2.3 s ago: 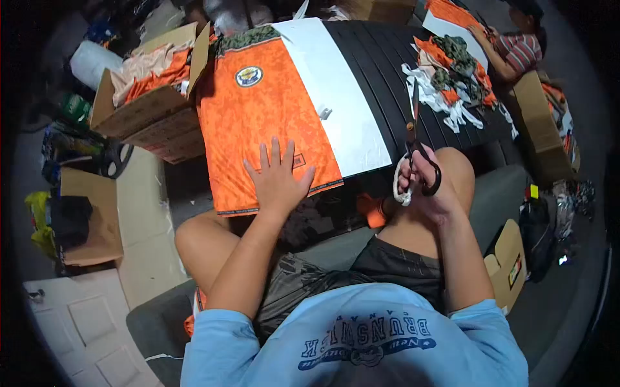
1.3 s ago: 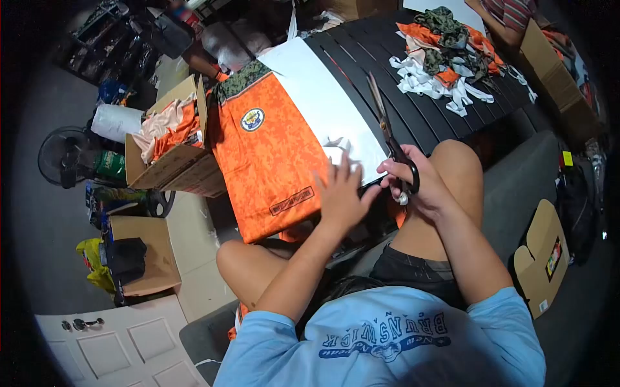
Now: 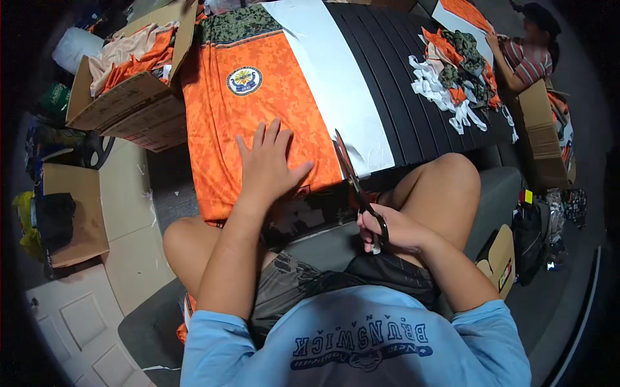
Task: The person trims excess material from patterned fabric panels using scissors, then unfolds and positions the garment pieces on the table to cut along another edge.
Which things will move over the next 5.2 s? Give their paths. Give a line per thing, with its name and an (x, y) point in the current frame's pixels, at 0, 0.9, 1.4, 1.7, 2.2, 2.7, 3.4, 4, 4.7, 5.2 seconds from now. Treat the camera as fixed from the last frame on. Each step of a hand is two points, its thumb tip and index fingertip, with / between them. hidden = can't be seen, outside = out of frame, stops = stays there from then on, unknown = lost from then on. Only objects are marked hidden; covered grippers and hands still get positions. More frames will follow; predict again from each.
large black-handled scissors: (360, 194) (348, 173) (348, 171) (348, 165) (343, 154) (343, 148) (342, 138) (335, 124) (331, 110) (325, 99)
orange and camouflage fabric panel: (257, 116) hidden hidden hidden hidden hidden hidden (253, 102) hidden hidden
right hand: (360, 217)/(361, 226) (348, 196)/(344, 205) (349, 196)/(352, 206) (348, 190)/(350, 201) (344, 174)/(347, 189) (344, 169)/(355, 184) (344, 155)/(354, 171) (331, 138)/(342, 156) (329, 122)/(340, 141) (319, 106)/(333, 129)

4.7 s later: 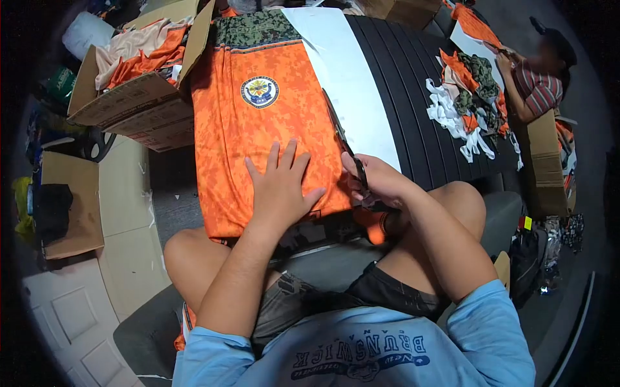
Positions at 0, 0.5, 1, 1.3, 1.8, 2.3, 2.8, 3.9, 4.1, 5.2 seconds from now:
large black-handled scissors: (344, 143) (338, 130) (338, 124) (332, 106) (343, 110) (422, 101) (432, 99) (380, 90) stops
orange and camouflage fabric panel: hidden hidden hidden (261, 120) (264, 120) (272, 121) (267, 126) (293, 122) (272, 126) (307, 114)
right hand: (341, 156)/(350, 176) (333, 139)/(344, 163) (331, 129)/(346, 153) (325, 111)/(340, 135) (343, 109)/(354, 143) (417, 96)/(406, 124) (426, 92)/(417, 118) (371, 120)/(382, 127) stops

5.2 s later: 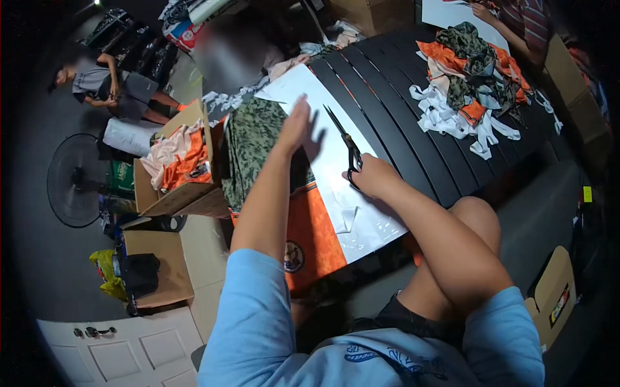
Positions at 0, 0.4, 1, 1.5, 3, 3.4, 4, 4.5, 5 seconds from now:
large black-handled scissors: (346, 141) (345, 146) (359, 283) (350, 273) (337, 247) (330, 237) (327, 227) (324, 216) (319, 203)
orange and camouflage fabric panel: (291, 190) (280, 197) (266, 209) (262, 215) hidden (256, 218) hidden hidden hidden
left hand: (310, 113)/(309, 101) (311, 178)/(299, 159) (320, 245)/(304, 213) (322, 247)/(304, 215) unknown
right hand: (346, 172)/(365, 172) (343, 175)/(364, 175) (364, 307)/(368, 309) (347, 297)/(354, 297) (331, 267)/(343, 274) (323, 258)/(339, 267) (316, 243)/(330, 255) (312, 230)/(328, 243) (307, 219)/(327, 232)

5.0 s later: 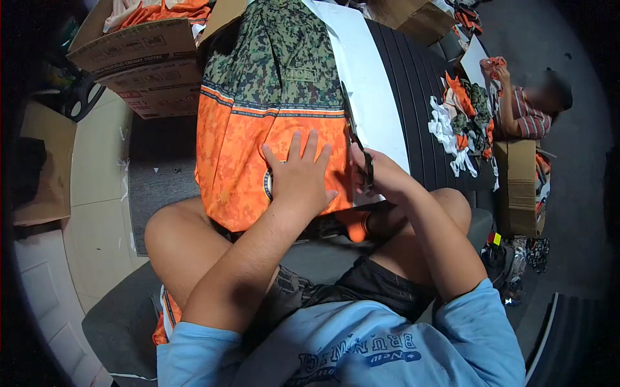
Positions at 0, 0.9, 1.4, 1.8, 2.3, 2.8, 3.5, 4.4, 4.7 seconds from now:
large black-handled scissors: (356, 137) (353, 119) (350, 104) (351, 98) (393, 104) (397, 104) stops
orange and camouflage fabric panel: hidden hidden (272, 114) (272, 112) (292, 116) (299, 99) (290, 99) (291, 99) (278, 94)
right hand: (351, 146)/(355, 172) (349, 123)/(358, 152) (346, 104)/(357, 134) (345, 102)/(356, 125) (390, 133)/(397, 133) (323, 179)/(322, 137) (300, 108)/(302, 80) (326, 86)/(319, 65) (338, 35)/(346, 33)

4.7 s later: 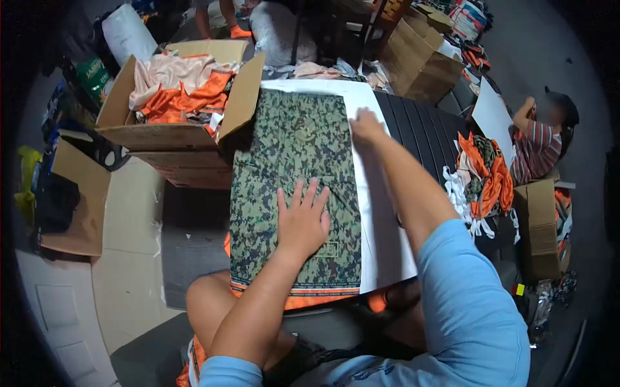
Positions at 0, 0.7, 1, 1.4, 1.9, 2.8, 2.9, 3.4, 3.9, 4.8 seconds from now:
large black-handled scissors: (409, 191) (411, 194) (408, 243) (370, 279) (373, 273) (366, 251) (366, 251) (366, 242) (369, 248) (371, 255)
orange and camouflage fabric panel: (295, 191) (308, 205) (305, 201) (304, 202) (302, 203) (301, 205) (301, 205) (300, 206) (300, 205) hidden
left hand: (324, 210)/(321, 186) (342, 228)/(338, 197) (343, 227)/(336, 194) unknown
right hand: (348, 120)/(357, 114) (414, 220)/(420, 216) (412, 262)/(409, 260) (373, 304)/(365, 303) (379, 291)/(366, 296) (364, 268)/(357, 275) (366, 269)/(359, 276) (369, 258)/(359, 267) (370, 265)/(362, 274) (373, 271)/(364, 280)

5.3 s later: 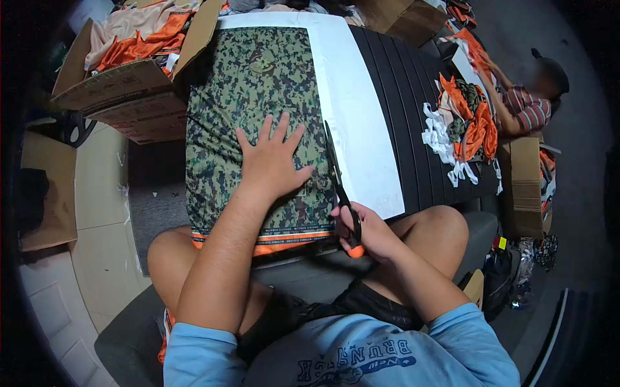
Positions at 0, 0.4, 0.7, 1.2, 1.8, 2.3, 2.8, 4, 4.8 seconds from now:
large black-handled scissors: (340, 186) (333, 177) (332, 164) (332, 155) (332, 137) (333, 130) (334, 120) (334, 110) (337, 104)
orange and camouflage fabric panel: hidden (257, 137) (258, 137) (258, 138) (262, 129) (267, 127) hidden (269, 128) hidden
right hand: (339, 205)/(332, 217) (332, 196)/(325, 209) (330, 178)/(324, 195) (333, 166)/(328, 186) (330, 146)/(326, 169) (327, 138)/(328, 163) (328, 125)/(326, 149) (327, 117)/(329, 142) (331, 105)/(331, 133)

